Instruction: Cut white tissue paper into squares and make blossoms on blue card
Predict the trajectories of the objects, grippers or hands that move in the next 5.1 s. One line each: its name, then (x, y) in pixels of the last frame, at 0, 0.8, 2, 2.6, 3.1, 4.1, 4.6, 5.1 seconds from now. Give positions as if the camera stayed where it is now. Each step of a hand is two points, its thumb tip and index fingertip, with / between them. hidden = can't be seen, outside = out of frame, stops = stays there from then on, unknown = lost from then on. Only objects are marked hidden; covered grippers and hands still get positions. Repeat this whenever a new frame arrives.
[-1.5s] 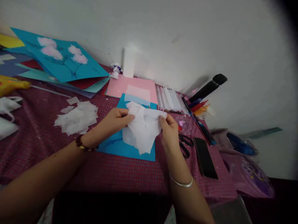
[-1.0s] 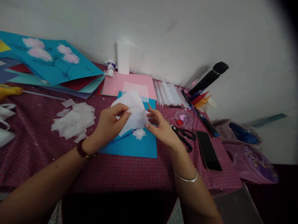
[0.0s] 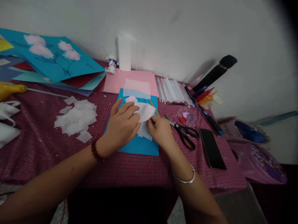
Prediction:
white tissue sheet with small tears: (143, 114) (145, 115) (147, 124) (145, 124) (142, 125) (139, 122) (143, 123) (146, 122)
left hand: (138, 120)/(138, 123) (142, 125)/(142, 116) (143, 124)/(141, 125) (140, 121)/(137, 121) (137, 116)/(136, 119) (135, 109)/(129, 119) (142, 121)/(139, 124) (138, 121)/(141, 122)
right hand: (148, 121)/(147, 125) (149, 118)/(145, 122) (149, 119)/(145, 119) (150, 119)/(146, 119) (149, 118)/(147, 119) (147, 115)/(147, 114) stops

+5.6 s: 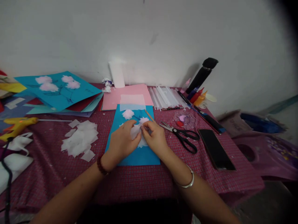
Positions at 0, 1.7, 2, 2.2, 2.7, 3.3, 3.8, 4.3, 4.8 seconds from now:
white tissue sheet with small tears: (138, 132) (142, 134) (146, 124) (155, 120) (163, 117) (139, 125) (137, 133) (140, 135) (136, 139)
thin white tissue layer: hidden (121, 127) (95, 102) (103, 87) (135, 97) (127, 98) stops
left hand: (138, 131)/(137, 123) (116, 116)/(114, 118) (83, 90)/(80, 91) (98, 78)/(103, 72) (139, 97)/(139, 94) (133, 121)/(139, 126) (130, 127)/(131, 127) (132, 133)/(137, 125) (125, 124)/(125, 129)
right hand: (143, 127)/(141, 129) (142, 128)/(145, 128) (153, 119)/(156, 113) (160, 115)/(164, 108) (167, 113)/(169, 105) (137, 150)/(129, 130) (152, 122)/(151, 120) (146, 125)/(148, 119) (146, 131)/(146, 117)

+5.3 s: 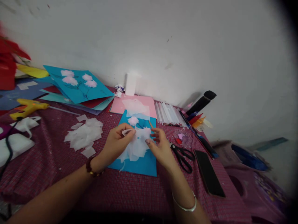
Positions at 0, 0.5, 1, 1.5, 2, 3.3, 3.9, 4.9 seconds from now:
white tissue sheet with small tears: (137, 143) (135, 141) (139, 150) (142, 149) (149, 154) (133, 129) (137, 139) (139, 144)
left hand: (134, 131)/(133, 135) (129, 129)/(132, 121) (142, 139)/(138, 142) (136, 136)/(130, 147) (143, 150)/(140, 156) (135, 139)/(142, 138) (143, 144)/(139, 149) (140, 146)/(135, 152)
right hand: (147, 141)/(150, 131) (146, 140)/(147, 145) (146, 141)/(145, 147) (148, 141)/(148, 147) (151, 142)/(152, 146) (143, 151)/(144, 148) (143, 146)/(143, 141) (146, 143)/(144, 143)

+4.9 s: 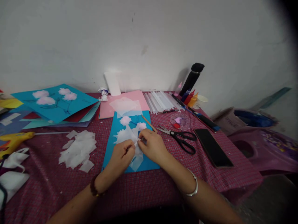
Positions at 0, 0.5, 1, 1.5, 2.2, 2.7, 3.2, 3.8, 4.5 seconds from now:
white tissue sheet with small tears: (133, 144) (134, 141) (139, 143) (159, 134) (158, 128) (143, 186) (117, 204) (117, 204) (119, 197)
thin white tissue layer: hidden hidden (114, 137) (102, 121) (110, 100) stops
left hand: (134, 146)/(130, 154) (129, 138)/(128, 147) (111, 131)/(112, 131) (101, 111)/(100, 111) (135, 102)/(139, 100) (131, 183)/(131, 174) (108, 214)/(107, 202) outside/(104, 221) (100, 208)/(101, 213)
right hand: (140, 140)/(138, 140) (140, 138)/(142, 138) (147, 136)/(141, 135) (164, 120)/(162, 125) (178, 112)/(174, 126) (153, 169)/(155, 169) outside/(132, 218) (147, 215)/(138, 218) (140, 184)/(135, 176)

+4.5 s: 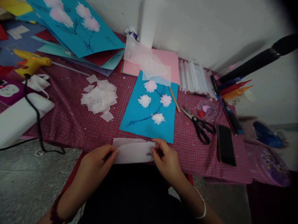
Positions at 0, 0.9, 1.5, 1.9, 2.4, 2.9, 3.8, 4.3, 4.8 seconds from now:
white tissue sheet with small tears: (134, 151) (159, 186) (157, 188) (148, 174) (151, 175) (149, 165) (151, 160) (153, 167) (140, 108)
left hand: (119, 153)/(118, 156) (140, 188)/(144, 179) (130, 181)/(125, 177) (128, 172)/(132, 172) (130, 179)/(141, 175) (133, 170)/(127, 180) (137, 161)/(126, 169) (152, 183)/(163, 160) (143, 101)/(144, 97)
right hand: (154, 148)/(150, 141) (173, 199)/(164, 189) (185, 187)/(170, 182) (171, 188)/(163, 178) (164, 184)/(162, 181) (166, 177)/(166, 186) (169, 164)/(169, 157) (173, 170)/(167, 172) (208, 137)/(204, 127)

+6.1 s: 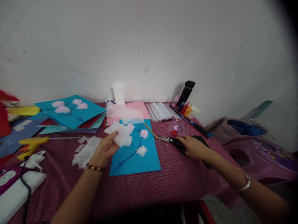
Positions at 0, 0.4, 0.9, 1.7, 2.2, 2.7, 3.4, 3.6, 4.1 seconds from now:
white tissue sheet with small tears: (119, 133) (119, 134) (112, 132) (124, 137) (124, 136) (135, 144) (140, 147) (139, 146) (122, 140)
black-handled scissors: (174, 142) (174, 147) (148, 149) (148, 147) (147, 148) (152, 148) (152, 145) (152, 144) (170, 142)
left hand: (120, 132)/(121, 125) (119, 132)/(122, 127) (113, 130)/(112, 128) (126, 134)/(126, 130) (121, 131)/(123, 130) (132, 137)/(136, 137) (137, 140)/(139, 142) (137, 140)/(138, 140) (126, 137)/(125, 133)
right hand: (186, 149)/(175, 138) (176, 160)/(167, 139) (157, 153)/(145, 148) (155, 148)/(144, 150) (155, 148)/(143, 153) (155, 146)/(149, 156) (157, 145)/(147, 150) (157, 145)/(148, 151) (175, 147)/(172, 139)

